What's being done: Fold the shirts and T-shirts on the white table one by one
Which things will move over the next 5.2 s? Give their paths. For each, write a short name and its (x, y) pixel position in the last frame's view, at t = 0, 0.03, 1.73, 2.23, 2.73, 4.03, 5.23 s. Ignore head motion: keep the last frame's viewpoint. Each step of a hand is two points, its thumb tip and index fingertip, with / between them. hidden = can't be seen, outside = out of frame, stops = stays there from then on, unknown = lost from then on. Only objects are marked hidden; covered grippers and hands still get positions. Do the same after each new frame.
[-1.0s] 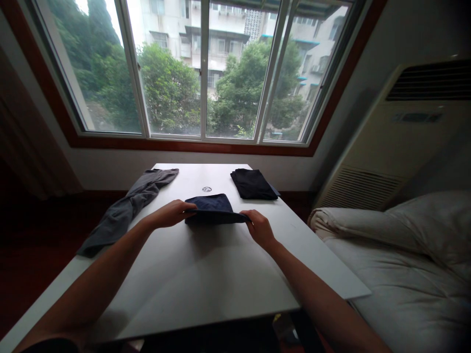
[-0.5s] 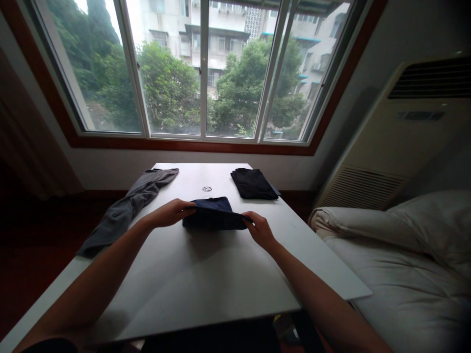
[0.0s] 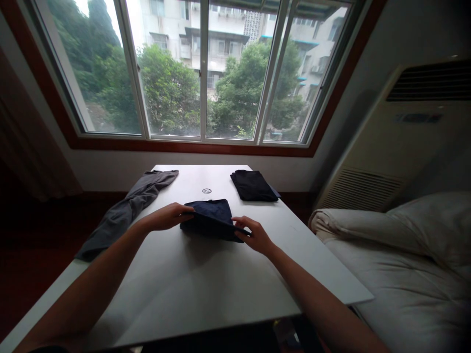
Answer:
folded navy shirt: (212, 219) (212, 218) (215, 221) (246, 220) (268, 139) (254, 182) (254, 182)
gray printed T-shirt: (126, 210) (126, 210) (126, 210) (126, 210) (126, 210) (129, 209) (193, 225)
right hand: (236, 233)/(232, 221) (236, 233)/(231, 221) (241, 224)/(240, 227) (265, 182)/(261, 177) (281, 138)/(281, 139) (241, 196)/(242, 192) (208, 215)/(203, 208)

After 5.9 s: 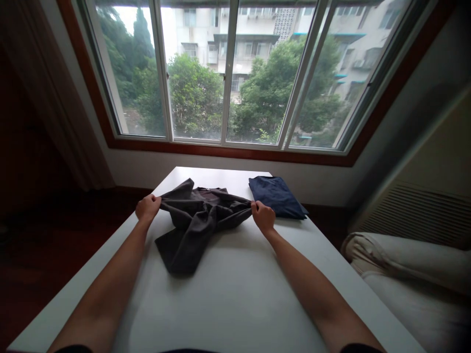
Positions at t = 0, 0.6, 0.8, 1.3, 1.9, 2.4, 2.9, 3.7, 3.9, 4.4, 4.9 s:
gray printed T-shirt: (197, 218) (201, 222) (202, 221) (204, 215) (208, 224) stops
left hand: (160, 199)/(158, 203) (195, 219)/(197, 219) (191, 228)/(197, 224) (181, 207)/(185, 207) (166, 198)/(171, 196) (172, 197)/(181, 192) (182, 203)/(192, 197) (183, 204)/(192, 200) stops
right hand: (253, 202)/(254, 209) (219, 230)/(219, 231) (217, 237)/(216, 232) (218, 231)/(219, 231) (238, 224)/(243, 227) (220, 258)/(221, 256) (218, 271)/(219, 258) stops

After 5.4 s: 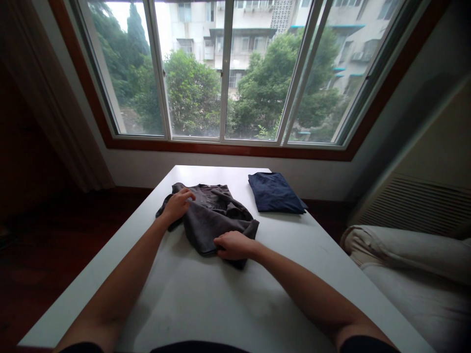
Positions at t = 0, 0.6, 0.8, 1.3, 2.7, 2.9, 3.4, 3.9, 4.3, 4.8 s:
gray printed T-shirt: (211, 218) (210, 213) (210, 210) (210, 209) (208, 214) (204, 229) (202, 256) (206, 254) (208, 255) (208, 250)
left hand: (186, 203)/(195, 201) (188, 205)/(197, 204) (187, 207)/(197, 205) (191, 207)/(198, 207) (167, 187)/(173, 185) (145, 216)/(170, 206) (187, 207)/(197, 201) (187, 217)/(194, 214) (184, 216)/(187, 210) (178, 208)/(181, 199)
right hand: (220, 254)/(220, 250) (221, 236)/(222, 237) (223, 230)/(224, 232) (224, 224)/(226, 227) unknown

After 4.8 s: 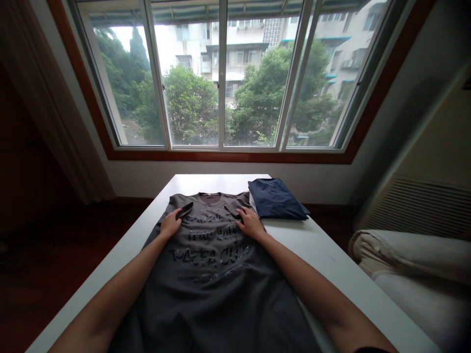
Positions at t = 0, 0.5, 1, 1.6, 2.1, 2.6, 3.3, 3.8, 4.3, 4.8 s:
gray printed T-shirt: (209, 263) (209, 261) (208, 259) (210, 256) (210, 246) (208, 233) (204, 234) (201, 246) stops
left hand: (178, 219)/(180, 210) (140, 213)/(135, 209) (175, 210)/(176, 207) (192, 208)/(186, 205) (193, 201)/(188, 198) (192, 196)/(187, 193) (192, 215)/(193, 210) (168, 236)/(171, 227) (164, 257)/(169, 240) (158, 277)/(166, 256)
right hand: (237, 222)/(236, 211) (239, 203)/(239, 203) (288, 188)/(288, 188) (222, 213)/(226, 206) (219, 203)/(223, 197) (218, 197)/(222, 193) (227, 206)/(226, 206) (235, 225)/(238, 216) (225, 280)/(215, 257) (222, 333)/(206, 294)

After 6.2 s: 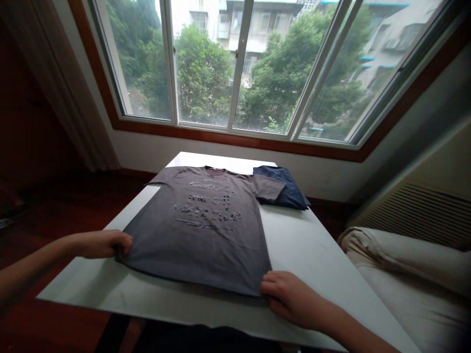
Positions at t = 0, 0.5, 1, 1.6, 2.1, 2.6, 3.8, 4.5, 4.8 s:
left hand: (111, 256)/(121, 261) (135, 243)/(134, 248) (210, 232)/(215, 231) (229, 210)/(232, 202) (227, 204)/(228, 196) (203, 184)/(202, 180) (203, 173)/(200, 169) (198, 176)/(195, 172) (196, 175)/(193, 171)
right hand: (275, 301)/(271, 307) (257, 265)/(260, 271) (280, 186)/(284, 186) (283, 184)/(285, 179) (253, 181)/(252, 179) (228, 177)/(229, 172) (223, 177)/(226, 173) (227, 181)/(230, 176) (230, 179)/(234, 176)

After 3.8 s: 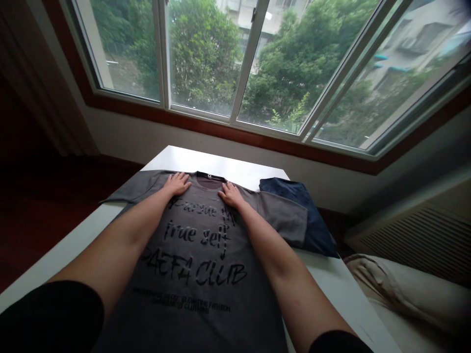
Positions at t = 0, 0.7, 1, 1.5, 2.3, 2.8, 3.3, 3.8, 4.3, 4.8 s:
left hand: (190, 183)/(188, 176) (183, 188)/(180, 180) (181, 187)/(178, 179) (167, 196)/(165, 187) (153, 225)/(152, 208) (179, 247)/(183, 227) (147, 233)/(149, 216) (140, 230)/(141, 216) stops
right hand: (218, 192)/(223, 184) (224, 199)/(228, 190) (228, 197)/(233, 190) (214, 227)/(215, 211) (239, 240)/(243, 225) (184, 272)/(188, 246) unknown

